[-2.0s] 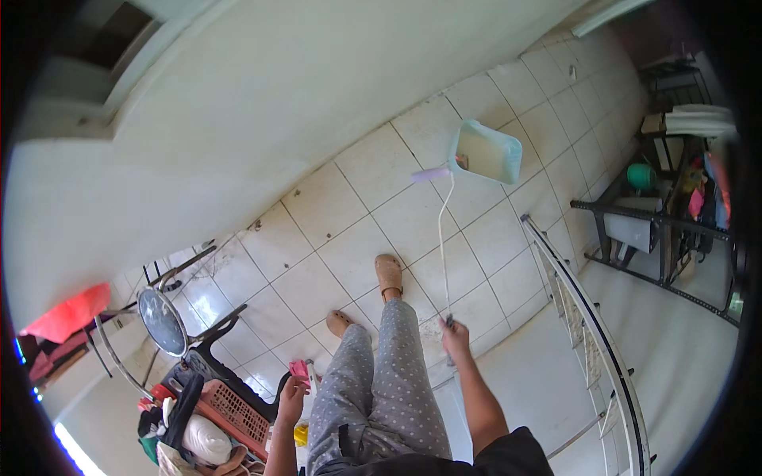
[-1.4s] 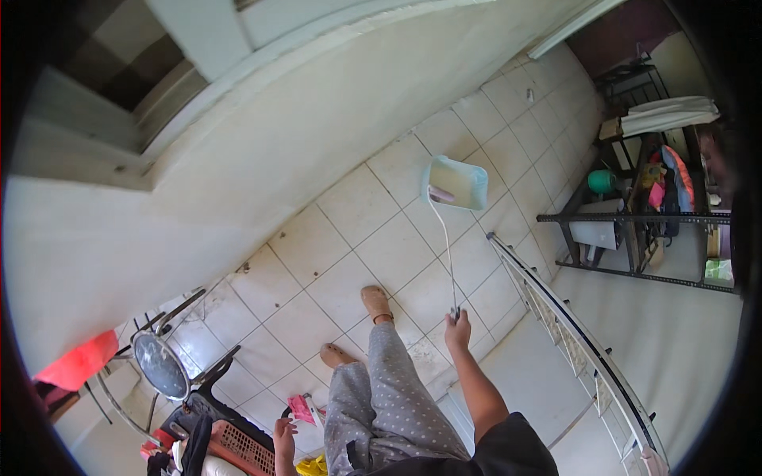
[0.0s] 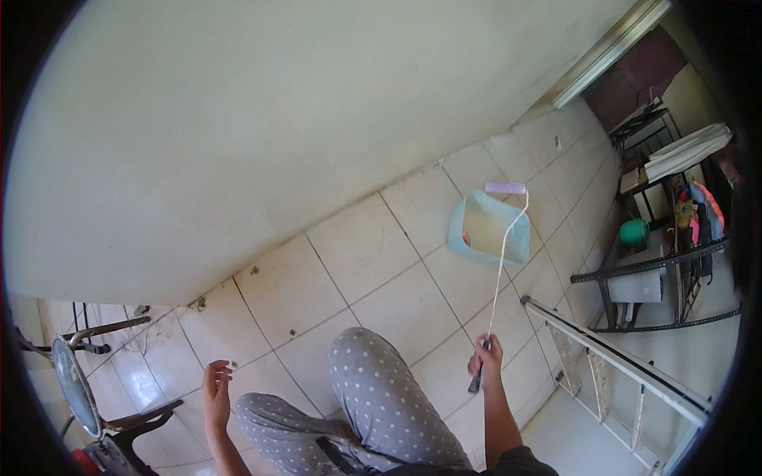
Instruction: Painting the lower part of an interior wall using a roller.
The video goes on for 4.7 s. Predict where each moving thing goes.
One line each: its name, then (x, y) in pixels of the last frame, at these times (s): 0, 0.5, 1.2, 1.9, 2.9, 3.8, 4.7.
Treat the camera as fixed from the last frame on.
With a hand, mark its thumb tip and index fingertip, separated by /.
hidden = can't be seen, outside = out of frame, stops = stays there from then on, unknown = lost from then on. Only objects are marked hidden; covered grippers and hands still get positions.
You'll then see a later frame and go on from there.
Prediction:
long-handled purple paint roller: (500, 271) (350, 336) (307, 335) (294, 323) (300, 356) (321, 370) (277, 377)
left hand: (226, 373)/(229, 366) (291, 359)/(295, 350) (281, 378)/(285, 372) (266, 389)/(268, 384) (242, 393)/(243, 387) (240, 379)/(241, 372) (238, 393)/(240, 387)
right hand: (479, 341)/(481, 340) (412, 404)/(411, 415) (344, 392)/(348, 378) (301, 354)/(301, 334) (356, 435)/(339, 392) (382, 465)/(370, 408) (318, 441)/(304, 391)

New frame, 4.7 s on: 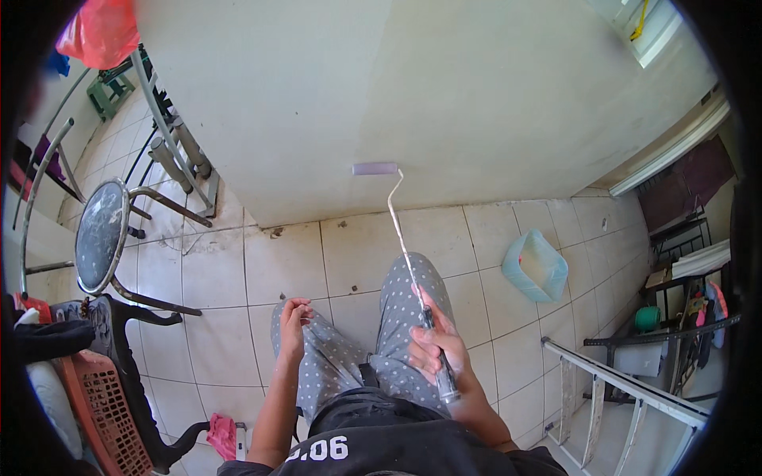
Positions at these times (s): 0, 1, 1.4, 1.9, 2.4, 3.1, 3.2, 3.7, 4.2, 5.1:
long-handled purple paint roller: (408, 264) (390, 263) (394, 263) (400, 264) (420, 273) (401, 270) (395, 271) (476, 251) (447, 281) (448, 263)
left hand: (302, 306)/(307, 302) (309, 325)/(315, 322) (313, 324)/(318, 320) (306, 318)/(310, 314) (308, 326)/(312, 322) (330, 324)/(334, 320) (325, 329)/(330, 325) (325, 326)/(330, 321) (330, 324)/(335, 320) (323, 311)/(327, 306)
right hand: (419, 332)/(416, 289) (396, 288)/(392, 269) (405, 291)/(399, 272) (415, 312)/(410, 279) (432, 340)/(428, 294) (410, 305)/(404, 280) (403, 309)/(397, 282) (475, 330)/(453, 317) (457, 309)/(458, 324) (461, 311)/(460, 324)

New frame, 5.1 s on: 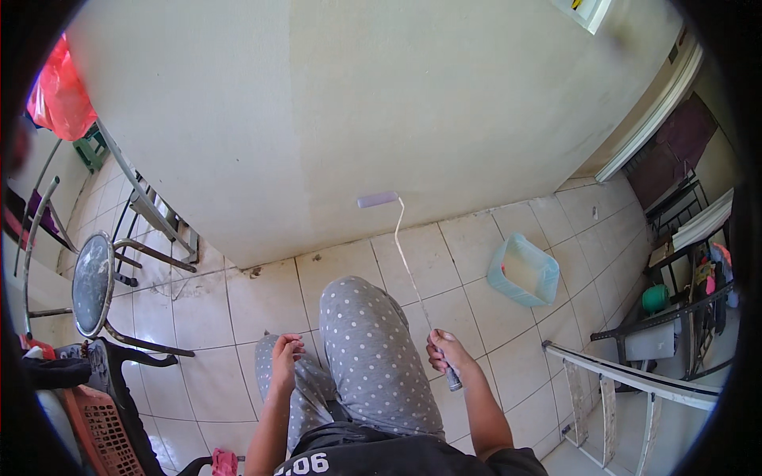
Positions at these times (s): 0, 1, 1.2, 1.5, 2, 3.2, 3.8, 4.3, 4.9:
long-handled purple paint roller: (413, 283) (430, 275) (437, 264) (450, 247) (438, 250) (423, 261) (427, 266) (458, 205) (452, 258)
left hand: (295, 343)/(299, 338) (300, 323)/(304, 317) (301, 322)/(304, 316) (302, 325)/(305, 320) (301, 330)/(304, 325) (304, 327)/(306, 322) (310, 324)/(313, 319) (326, 320)/(329, 315) (307, 330)/(309, 324)
right hand: (433, 330)/(434, 344) (455, 329)/(451, 344) (467, 331)/(461, 343) (480, 325)/(469, 339) (466, 310)/(455, 332) (446, 315)/(439, 331) (450, 320)/(444, 337) (476, 277)/(462, 299) (460, 313)/(447, 334)

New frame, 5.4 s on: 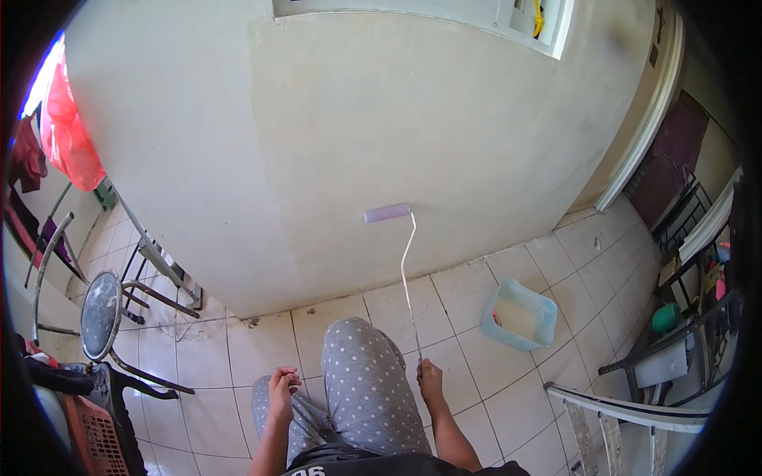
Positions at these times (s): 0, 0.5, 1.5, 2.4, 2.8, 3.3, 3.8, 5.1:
long-handled purple paint roller: (407, 295) (437, 188) (410, 178) (397, 200) (383, 295) (378, 242) (359, 262) (350, 339)
left hand: (291, 376)/(293, 371) (291, 368)/(293, 363) (292, 373)/(295, 369) (277, 383)/(280, 379) (274, 394)/(276, 390) (263, 396)/(265, 391) (268, 401)/(269, 396) (264, 402)/(266, 397)
right hand: (426, 358)/(420, 375) (447, 272)/(435, 290) (438, 277)/(431, 295) (395, 298)/(398, 305) (396, 360)/(394, 370) (393, 322)/(392, 331) (366, 357)/(371, 358) (366, 388)/(371, 401)

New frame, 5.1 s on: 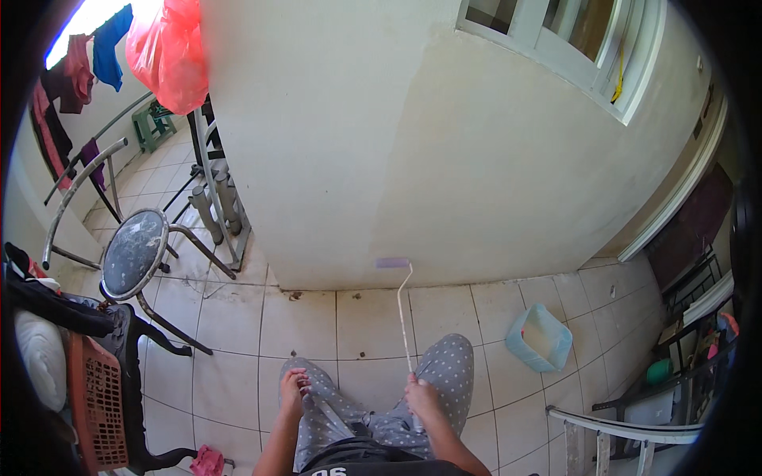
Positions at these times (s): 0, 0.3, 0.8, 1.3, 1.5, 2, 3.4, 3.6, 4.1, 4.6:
long-handled purple paint roller: (402, 327) (427, 303) (457, 174) (384, 323) (381, 295) (407, 167) (371, 284) (462, 311) (553, 358) (553, 359)
left hand: (301, 376)/(303, 371) (297, 372)/(299, 367) (300, 369)/(302, 365) (294, 372)/(296, 368) (304, 374)/(306, 370) (296, 377)/(299, 373) (351, 354)/(360, 348) (356, 360)/(363, 356) (345, 359)/(351, 358) (325, 367)/(328, 367)
right hand: (408, 375)/(409, 389) (438, 377)/(432, 396) (450, 283)/(439, 303) (394, 388)/(393, 399) (394, 380)/(394, 387) (409, 297)/(426, 309) (379, 387)/(392, 391) (447, 404)/(455, 410) (545, 398)/(553, 399) (557, 376)/(555, 376)

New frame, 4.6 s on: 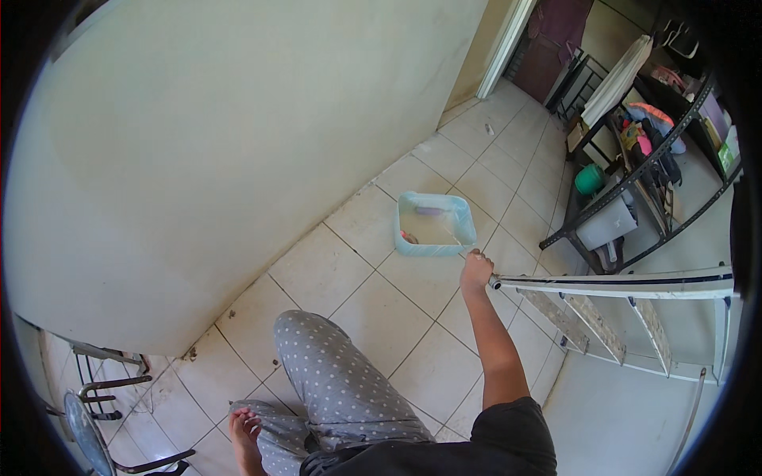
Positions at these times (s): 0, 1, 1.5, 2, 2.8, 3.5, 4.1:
long-handled purple paint roller: (460, 243) (462, 239) (470, 227) (474, 218) (474, 214) (461, 204) (398, 157)
left hand: (241, 414)/(245, 411) (230, 392)/(235, 388) (230, 369)/(237, 366) (244, 330)/(249, 328) (247, 335)/(254, 334) (248, 337)/(254, 335) (212, 388)/(213, 380)
right hand: (476, 257)/(475, 258) (477, 253)/(477, 252) (489, 244)/(488, 243) (495, 237)/(495, 235) (491, 226)/(491, 224) (487, 216)/(485, 215) (423, 262)/(428, 252)

